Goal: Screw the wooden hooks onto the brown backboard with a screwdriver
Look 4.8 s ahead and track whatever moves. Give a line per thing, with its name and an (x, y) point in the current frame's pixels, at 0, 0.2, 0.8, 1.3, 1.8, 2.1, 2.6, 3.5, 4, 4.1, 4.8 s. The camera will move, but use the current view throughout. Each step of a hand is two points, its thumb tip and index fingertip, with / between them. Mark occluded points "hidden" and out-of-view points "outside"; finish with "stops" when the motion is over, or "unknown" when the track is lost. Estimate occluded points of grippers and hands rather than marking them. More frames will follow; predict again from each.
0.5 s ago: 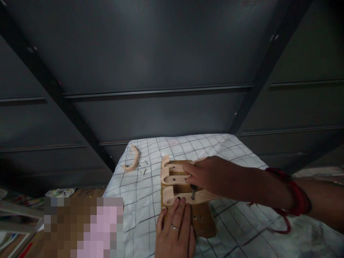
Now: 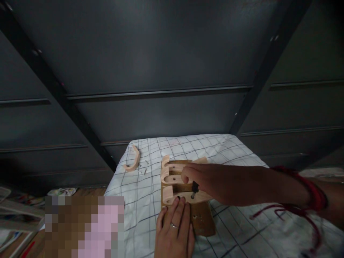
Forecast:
black-handled screwdriver: (195, 188) (195, 189) (195, 187) (194, 189) (195, 186) (195, 183) (196, 186) (200, 184) (190, 187) (190, 186) (196, 188)
right hand: (197, 186)/(190, 195) (192, 179)/(189, 179) (193, 194)/(191, 189) (192, 179)/(189, 175) (196, 181)/(176, 171) (198, 180)/(186, 178) (199, 188)/(189, 188) (199, 186)/(187, 181) (195, 191)/(182, 183) (192, 195)/(181, 186) (191, 190)/(183, 181)

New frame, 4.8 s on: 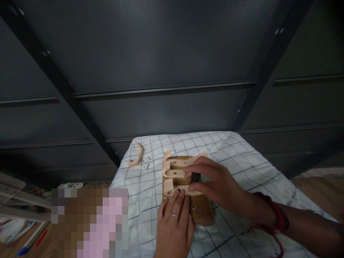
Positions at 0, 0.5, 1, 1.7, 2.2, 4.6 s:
black-handled screwdriver: (195, 178) (194, 179) (196, 176) (193, 176) (196, 175) (231, 175)
left hand: (186, 213)/(191, 197) (186, 213)/(191, 197) (188, 214)/(190, 196) (188, 211)/(190, 195) (187, 197)/(191, 198) (182, 209)/(190, 196)
right hand: (191, 181)/(183, 172) (191, 182)/(183, 172) (196, 175)/(185, 169) (190, 178)/(180, 170) (196, 175)/(182, 168) (185, 192)/(188, 188)

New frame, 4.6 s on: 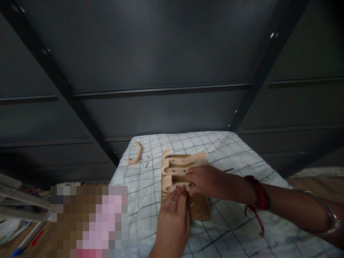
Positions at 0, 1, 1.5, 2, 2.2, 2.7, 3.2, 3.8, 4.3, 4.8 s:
black-handled screwdriver: (227, 171) (224, 174) (220, 171) (217, 167) (221, 165) hidden hidden hidden hidden (219, 166)
left hand: (180, 204)/(188, 192) (175, 203)/(183, 194) (176, 203)/(183, 193) (176, 202)/(183, 192) (177, 202)/(183, 192) (176, 205)/(181, 190) (176, 205)/(181, 189) (174, 205)/(184, 189) stops
right hand: (183, 188)/(186, 185) (186, 187)/(187, 188) (190, 191)/(191, 195) (188, 186)/(189, 190) (195, 181)/(193, 186) (203, 174)/(200, 175) (200, 173)/(199, 175) (200, 174)/(200, 177) (204, 160)/(204, 165) (188, 183)/(189, 189)

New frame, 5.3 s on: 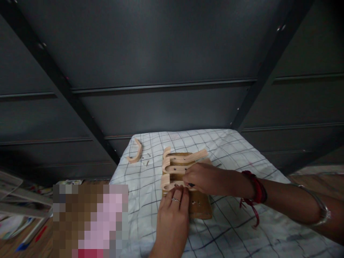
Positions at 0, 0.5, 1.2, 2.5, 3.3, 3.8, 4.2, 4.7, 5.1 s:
black-handled screwdriver: (218, 166) (216, 168) (211, 171) (199, 168) (197, 166) (195, 166) (195, 167) (194, 168) (193, 169)
left hand: (179, 202)/(186, 188) (185, 192)/(187, 188) (185, 189)/(188, 186) (186, 185)/(188, 183) (186, 186)/(190, 184) (187, 196)/(188, 187) (186, 198)/(187, 187) stops
right hand: (187, 183)/(191, 189) (191, 185)/(190, 183) (200, 164)/(202, 172) (191, 160)/(191, 170) (190, 159)/(190, 169) (186, 157)/(188, 168) (187, 157)/(187, 168) (186, 159)/(187, 169) (188, 171)/(181, 170)

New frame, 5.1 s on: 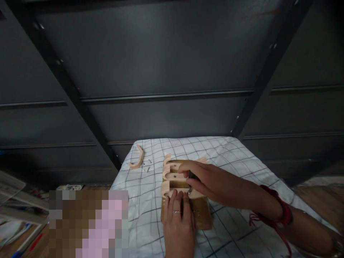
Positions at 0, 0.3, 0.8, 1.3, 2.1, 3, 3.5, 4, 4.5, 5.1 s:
right hand: (187, 178)/(180, 177) (185, 179)/(176, 174) (185, 178)/(179, 173) (186, 174)/(182, 170) (188, 178)/(182, 174) (190, 176)/(178, 170) (191, 177)/(179, 168) (192, 177)/(179, 167) (194, 174)/(185, 171) (188, 176)/(190, 173)

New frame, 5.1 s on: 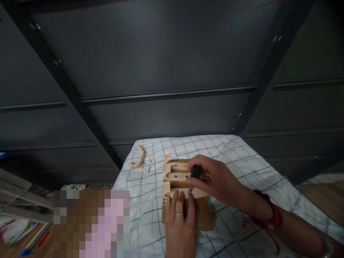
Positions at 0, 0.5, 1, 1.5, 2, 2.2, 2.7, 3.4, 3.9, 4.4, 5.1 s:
right hand: (188, 177)/(190, 174) (185, 181)/(186, 173) (189, 175)/(179, 168) (191, 175)/(180, 169) (186, 177)/(187, 170) (186, 173)/(194, 173) (194, 181)/(190, 176) (189, 180)/(183, 171) (186, 178)/(178, 175) (187, 173)/(192, 171) (184, 180)/(190, 177)

